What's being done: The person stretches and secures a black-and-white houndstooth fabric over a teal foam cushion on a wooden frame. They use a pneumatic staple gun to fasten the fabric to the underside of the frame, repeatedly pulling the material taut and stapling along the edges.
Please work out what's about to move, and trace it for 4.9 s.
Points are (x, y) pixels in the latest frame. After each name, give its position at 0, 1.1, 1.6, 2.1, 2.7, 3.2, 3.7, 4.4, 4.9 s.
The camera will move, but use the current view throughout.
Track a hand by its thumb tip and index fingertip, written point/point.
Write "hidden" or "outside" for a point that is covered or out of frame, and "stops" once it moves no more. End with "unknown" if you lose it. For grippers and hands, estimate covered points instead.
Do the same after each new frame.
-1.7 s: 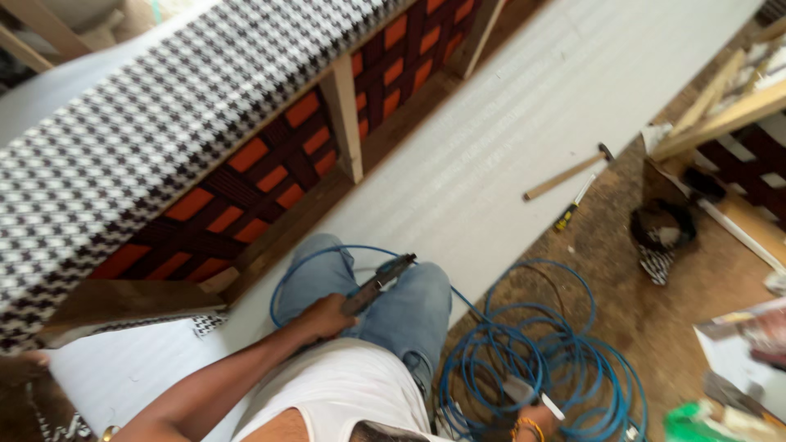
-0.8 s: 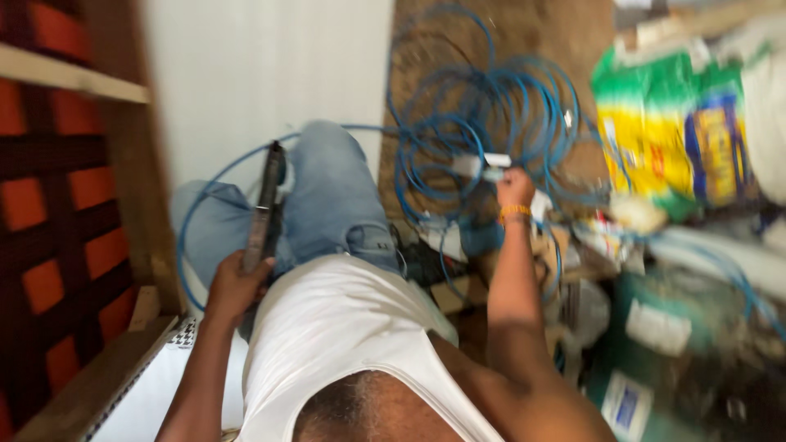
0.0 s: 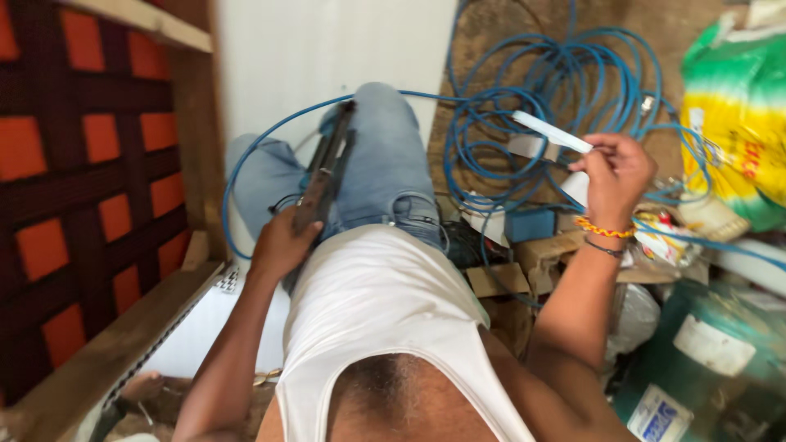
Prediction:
blue pneumatic staple gun: (325, 166) (348, 102) (299, 80) (380, 84) outside (370, 61) (288, 11) stops
strip of silver staples: (551, 131) (354, 72) hidden hidden hidden hidden hidden hidden hidden
left hand: (319, 223)/(306, 211) (344, 198)/(343, 191) (262, 137)/(287, 108) (335, 68)/(348, 65) (226, 200)/(207, 163) outside outside outside outside
right hand: (588, 151)/(585, 139) (390, 73)/(362, 82) (364, 77)/(326, 89) (436, 89)/(420, 60) outside (386, 89)/(382, 76) outside outside outside

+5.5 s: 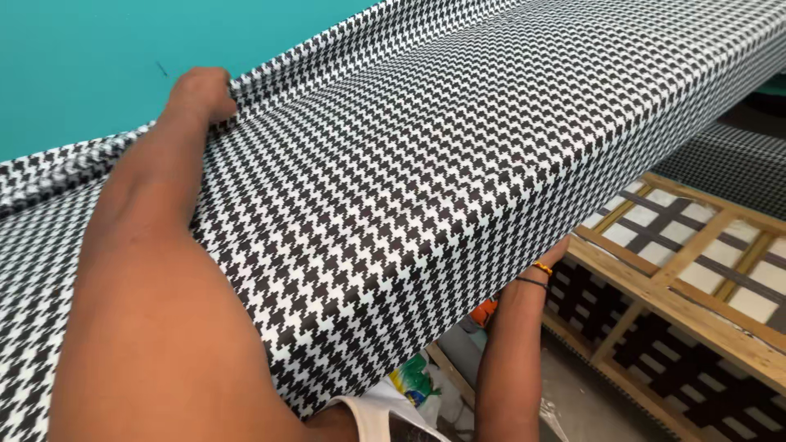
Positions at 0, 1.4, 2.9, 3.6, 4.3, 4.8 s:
black-and-white houndstooth fabric: (405, 184) (497, 229) (632, 365) (582, 323) (530, 301) (505, 273)
left hand: (227, 107)/(224, 90) (435, 79)/(447, 61) (422, 91)/(436, 69) (454, 103)/(466, 81) (452, 108)/(467, 77) (436, 102)/(447, 72)
right hand: (560, 215)/(546, 198) (496, 159)/(483, 154) (436, 246)/(435, 222) (473, 228)/(453, 185) (456, 221)/(449, 178) (433, 230)/(426, 214)

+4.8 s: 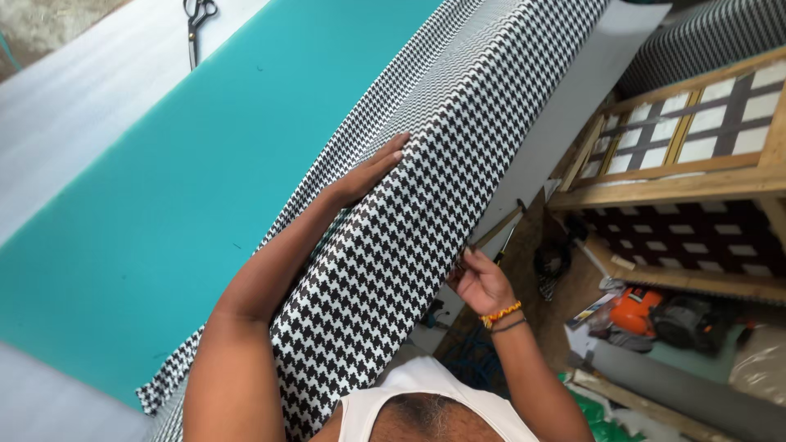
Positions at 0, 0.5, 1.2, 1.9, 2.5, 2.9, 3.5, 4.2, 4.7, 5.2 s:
blue pneumatic staple gun: (432, 314) (432, 314) (432, 314) (432, 314) (432, 314) (432, 314) (432, 314) (432, 314) (378, 322) (414, 259)
black-and-white houndstooth fabric: (411, 215) (370, 188) (333, 168) (320, 189) (313, 171) (307, 186) (300, 166) (329, 171) (346, 199) (328, 240)
left hand: (398, 156)/(404, 133) (344, 132)/(353, 116) (384, 55)/(382, 34) (410, 155)/(420, 116) (396, 113)/(406, 78) (402, 145)/(419, 124) (386, 84)/(410, 55) (388, 152)/(411, 133) (380, 163)/(421, 114) (376, 170)/(414, 119)
right hand: (469, 249)/(458, 240) (462, 158)/(443, 151) (435, 135)/(409, 146) (409, 140)/(383, 151) (393, 134)/(365, 142) (378, 137)/(359, 128) (379, 131)/(347, 145) (352, 242)/(354, 251) (364, 330)/(364, 329) (388, 285)/(384, 270)

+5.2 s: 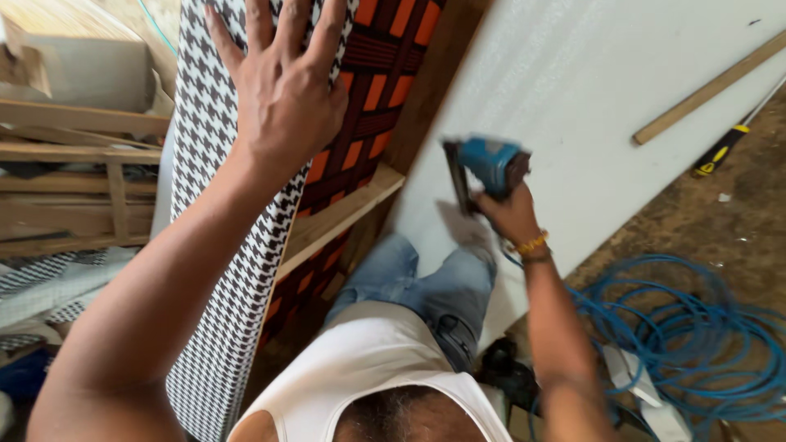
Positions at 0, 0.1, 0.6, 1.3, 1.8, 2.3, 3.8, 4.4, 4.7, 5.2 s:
blue pneumatic staple gun: (488, 169) (485, 133) (456, 61) (439, 115) (467, 136) (515, 203) (524, 208) stops
black-and-white houndstooth fabric: (239, 203) (238, 208) (241, 203) (240, 206) (240, 205) (273, 83) (426, 145) (433, 139) (426, 154) (348, 155)
left hand: (333, 81)/outside (335, 80)/outside (341, 84)/outside (325, 83)/outside (323, 77)/outside (343, 60)/outside (317, 9)/outside (357, 56)/(389, 16) (354, 27)/outside (335, 35)/outside
right hand: (479, 197)/(483, 176) (456, 166)/(464, 149) (430, 108)/(435, 81) (415, 148)/(417, 125) (458, 163)/(475, 135) (515, 211)/(511, 200) outside/(540, 17) (590, 31)/(562, 60) (573, 45)/(548, 45) (477, 68)/(455, 76)

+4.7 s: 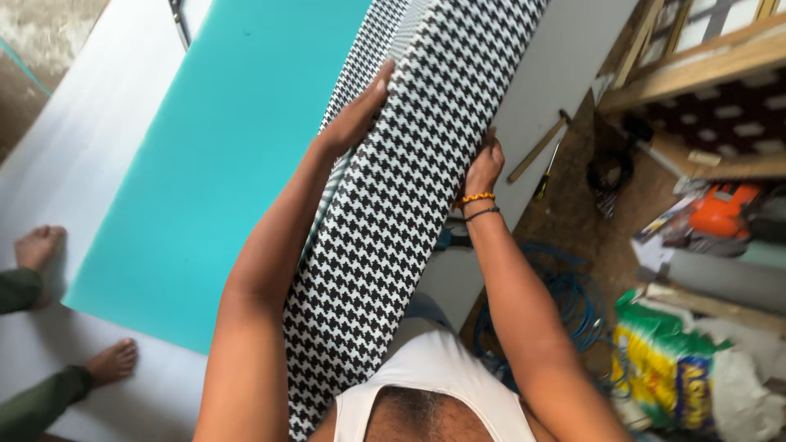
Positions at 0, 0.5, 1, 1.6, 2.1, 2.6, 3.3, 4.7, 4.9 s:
blue pneumatic staple gun: (452, 236) (452, 236) (452, 236) (452, 236) (452, 236) (426, 246) (412, 240) (424, 187) (407, 192)
black-and-white houndstooth fabric: (399, 190) (344, 187) (343, 172) (305, 188) (286, 203) (316, 172) (346, 234) (323, 258) (322, 257)
left hand: (382, 83)/(385, 59) (388, 82)/(377, 32) (422, 95)/(429, 68) (388, 86)/(393, 41) (369, 121)/(391, 82) (360, 144)/(381, 108) (369, 161)/(387, 105) (362, 159)/(388, 110) (352, 155)/(390, 106)
right hand: (494, 122)/(476, 122) (437, 130)/(416, 135) (429, 110)/(409, 113) (381, 119)/(358, 135) (355, 126)/(334, 132) (399, 249)/(400, 244) (410, 260)/(410, 245) (379, 218)/(377, 203) (364, 228)/(363, 219)

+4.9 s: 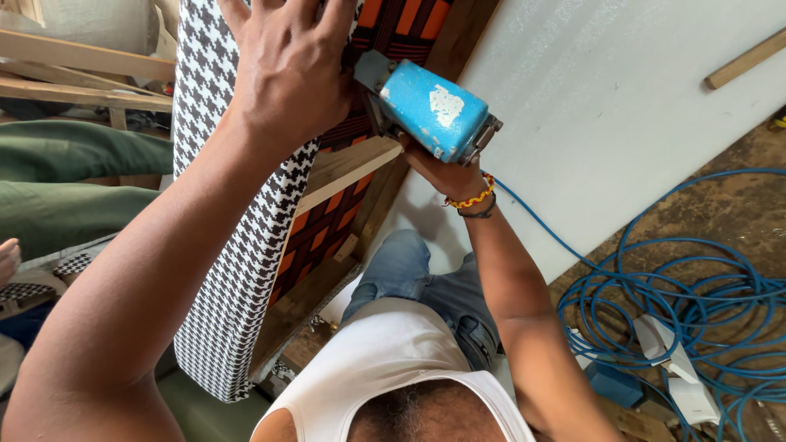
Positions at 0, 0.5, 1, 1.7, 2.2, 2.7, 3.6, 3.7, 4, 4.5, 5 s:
blue pneumatic staple gun: (425, 110) (514, 159) (519, 206) stops
black-and-white houndstooth fabric: (243, 196) (247, 187) (261, 145) (369, 104) (406, 131) (432, 123) (369, 127) (335, 120) (308, 147) (267, 169) (241, 169)
left hand: (322, 64)/outside (345, 60)/outside (361, 42)/outside (459, 47)/outside (478, 59)/outside outside outside outside (352, 2)/outside (338, 76)/(345, 4) (316, 102)/(337, 34)
right hand: (407, 146)/(403, 136) (514, 195)/(515, 174) (498, 212)/(499, 205) outside outside/(543, 11) outside/(551, 1) (509, 4)/(483, 38) (475, 8)/(454, 16) (420, 24)/(401, 44) (367, 51)/(353, 67) (424, 137)/(427, 142)

